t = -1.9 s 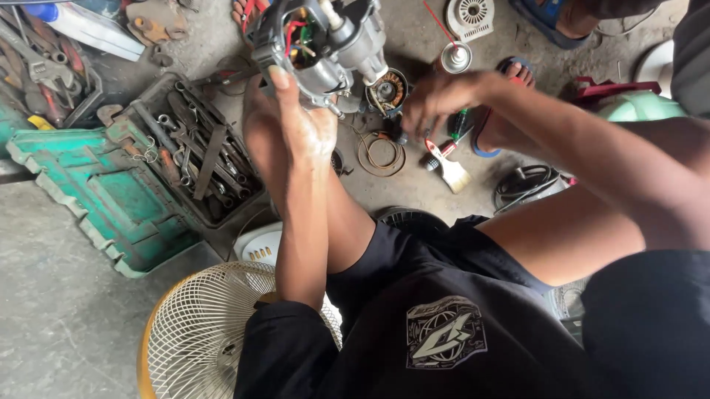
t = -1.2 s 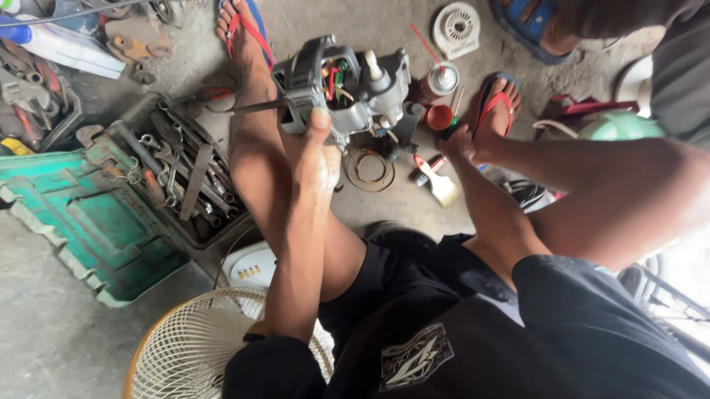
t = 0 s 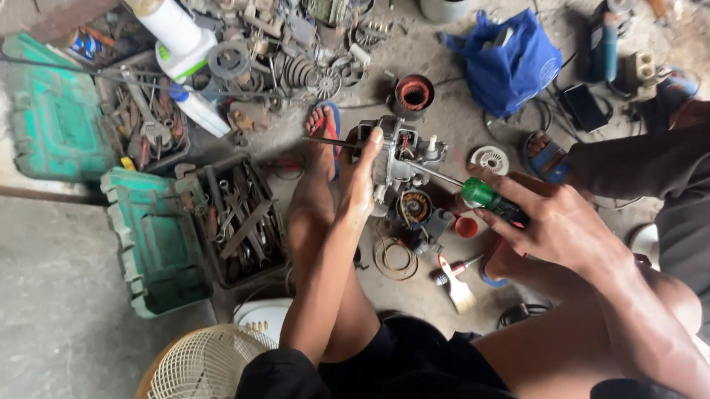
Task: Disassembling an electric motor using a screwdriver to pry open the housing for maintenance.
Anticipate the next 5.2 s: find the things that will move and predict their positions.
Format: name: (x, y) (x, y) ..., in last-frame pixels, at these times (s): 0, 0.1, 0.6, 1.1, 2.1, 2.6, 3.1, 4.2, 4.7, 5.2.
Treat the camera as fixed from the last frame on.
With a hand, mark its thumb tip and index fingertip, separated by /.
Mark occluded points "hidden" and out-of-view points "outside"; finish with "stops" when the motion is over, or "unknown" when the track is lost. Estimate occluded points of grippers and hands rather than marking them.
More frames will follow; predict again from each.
grey metal electric fan motor: (394, 155) (397, 158) (401, 162) (403, 165) (409, 173) (407, 171) (406, 165) (410, 141) (402, 136) (404, 137)
green and black handled screwdriver: (477, 193) (469, 190) (469, 193) (473, 206) (478, 214) (483, 206) (479, 197) (466, 182) (456, 172) (456, 172)
left hand: (376, 143)/(369, 130) (377, 144)/(374, 138) (380, 148)/(374, 140) (392, 158)/(375, 135) (412, 168)/(408, 145) (406, 163)/(392, 130) (401, 156)/(393, 135) (369, 120)/(400, 117) (360, 120)/(392, 116) (361, 122)/(393, 115)
right hand: (489, 221)/(475, 178) (481, 216)/(466, 169) (480, 215)/(467, 173) (480, 219)/(485, 183) (475, 225)/(472, 201) (499, 214)/(475, 198) (483, 199)/(496, 149) (481, 185)/(502, 152) (470, 178)/(492, 149) (470, 178)/(492, 149)

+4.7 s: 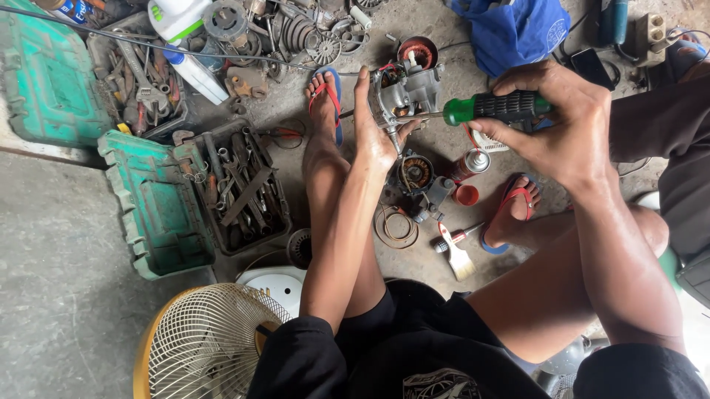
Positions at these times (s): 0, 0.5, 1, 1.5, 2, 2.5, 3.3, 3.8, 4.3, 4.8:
grey metal electric fan motor: (405, 94) (407, 95) (409, 96) (414, 98) (412, 96) (417, 98) (422, 103) (429, 107) (418, 105) (418, 102)
green and black handled screwdriver: (466, 111) (466, 111) (469, 116) (464, 130) (469, 130) (471, 127) (457, 108) (497, 88) (514, 85) (503, 90)
left hand: (361, 75)/(394, 74) (362, 77)/(395, 73) (365, 75)/(391, 78) (376, 74)/(393, 82) (371, 74)/(380, 70) (379, 74)/(391, 77) (387, 78)/(427, 87) (394, 83)/(437, 85) (382, 83)/(431, 78) (380, 81)/(427, 77)
right hand: (477, 126)/(502, 93) (477, 127)/(501, 93) (492, 140)/(489, 101) (486, 159)/(484, 121) (501, 114)/(505, 125) (488, 146)/(487, 107) (489, 119)/(535, 37) (515, 97)/(591, 25) (525, 86)/(595, 27) (507, 96)/(575, 38)

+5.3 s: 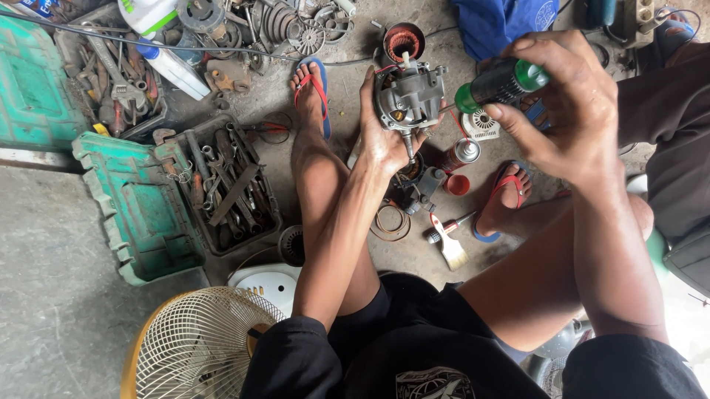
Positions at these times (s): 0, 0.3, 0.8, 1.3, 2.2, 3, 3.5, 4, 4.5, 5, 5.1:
grey metal electric fan motor: (409, 95) (417, 102) (414, 101) (418, 104) (410, 108) (401, 111) (403, 111) (409, 112) (402, 118) (382, 119) (382, 118)
green and black handled screwdriver: (479, 93) (495, 86) (503, 96) (497, 96) (503, 97) (519, 70) (519, 67) (512, 71) (521, 78) (494, 100) (492, 104)
left hand: (370, 74)/(416, 71) (376, 76)/(419, 76) (376, 76)/(419, 73) (378, 75)/(422, 74) (370, 80)/(427, 76) (360, 83)/(417, 80) (362, 79)/(419, 78) (368, 80)/(415, 75) (364, 88)/(380, 84) (337, 108)/(327, 67) (335, 110)/(327, 67)
right hand: (483, 107)/(517, 49) (485, 95)/(550, 40) (512, 114)/(560, 74) (525, 99)/(543, 60) (492, 120)/(575, 44) (531, 81)/(643, 48) (527, 82)/(639, 50) (516, 93)/(613, 57) (533, 104)/(609, 58) (536, 118)/(553, 93) (529, 132)/(540, 93)

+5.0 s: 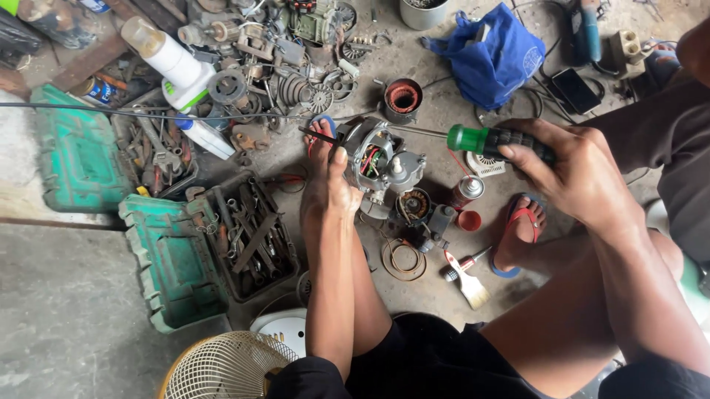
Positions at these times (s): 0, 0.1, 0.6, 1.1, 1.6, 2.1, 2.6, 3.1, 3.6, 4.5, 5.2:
grey metal electric fan motor: (379, 162) (379, 161) (391, 157) (392, 157) (394, 160) (392, 159) (408, 161) (383, 152) (387, 151) (393, 151) (387, 155)
green and black handled screwdriver: (469, 140) (468, 144) (483, 145) (470, 149) (471, 154) (474, 150) (470, 140) (463, 130) (464, 134) (468, 135) (468, 140)
left hand: (339, 155)/(330, 121) (337, 157)/(330, 121) (370, 153)/(374, 123) (379, 157)/(375, 121) (380, 157)/(380, 123) (379, 134)/(365, 117) (398, 139)/(382, 126) (339, 139)/(350, 124) (345, 139)/(351, 121) (348, 142)/(319, 126) (344, 144)/(331, 120)
right hand: (506, 153)/(520, 131) (502, 165)/(508, 131) (488, 176)/(508, 102) (472, 160)/(485, 133) (475, 157)/(483, 159) (473, 155)/(480, 131) (469, 164)/(484, 137) (474, 151)/(486, 121) (478, 152)/(487, 123) (475, 157)/(485, 119) (472, 175)/(487, 113)

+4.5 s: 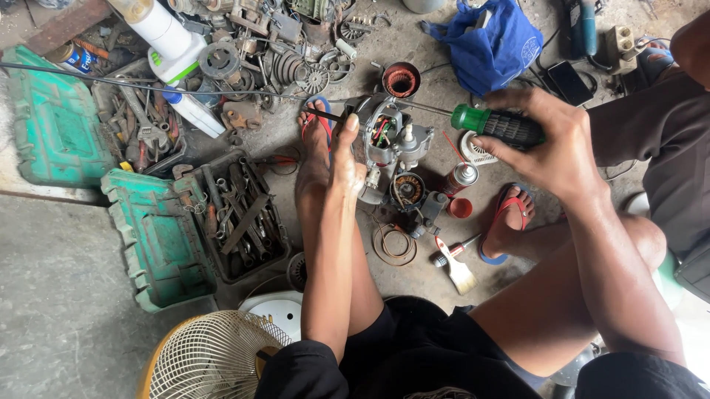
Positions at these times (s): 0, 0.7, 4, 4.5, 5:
grey metal electric fan motor: (390, 135) (384, 140) (414, 143) (397, 135) (362, 141)
green and black handled screwdriver: (472, 119) (471, 124) (476, 91) (468, 83) (442, 141)
left hand: (346, 125)/(314, 107) (341, 126)/(327, 101) (376, 118)/(409, 118) (355, 116)/(389, 112) (317, 137)/(333, 107)
right hand: (477, 142)/(490, 102) (473, 161)/(492, 96) (484, 111)/(540, 67) (506, 96)/(555, 61) (464, 159)/(457, 144)

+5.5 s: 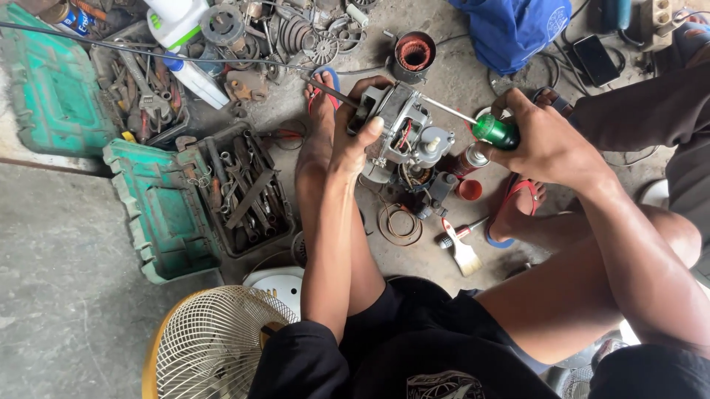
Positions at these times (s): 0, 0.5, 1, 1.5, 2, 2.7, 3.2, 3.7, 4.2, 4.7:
grey metal electric fan motor: (402, 131) (411, 132) (417, 133) (422, 136) (425, 137) (424, 137) (428, 138) (442, 138) stops
green and black handled screwdriver: (488, 129) (493, 135) (496, 139) (501, 138) (505, 144) (500, 158) (516, 139) (511, 122) (506, 121) (504, 121)
left hand: (380, 128)/(387, 83) (391, 129)/(399, 88) (407, 129)/(410, 89) (411, 132)/(413, 93) (414, 133)/(418, 96) (409, 134)/(418, 95) (414, 137)/(426, 97) stops
right hand: (486, 152)/(503, 112) (496, 157)/(501, 138) (494, 153)/(488, 142) (479, 152)/(491, 118) (486, 160)/(490, 128) (487, 177)/(477, 149) (497, 154)/(498, 144) (463, 110)/(471, 123) (460, 108)/(465, 121) (461, 104)/(466, 122)

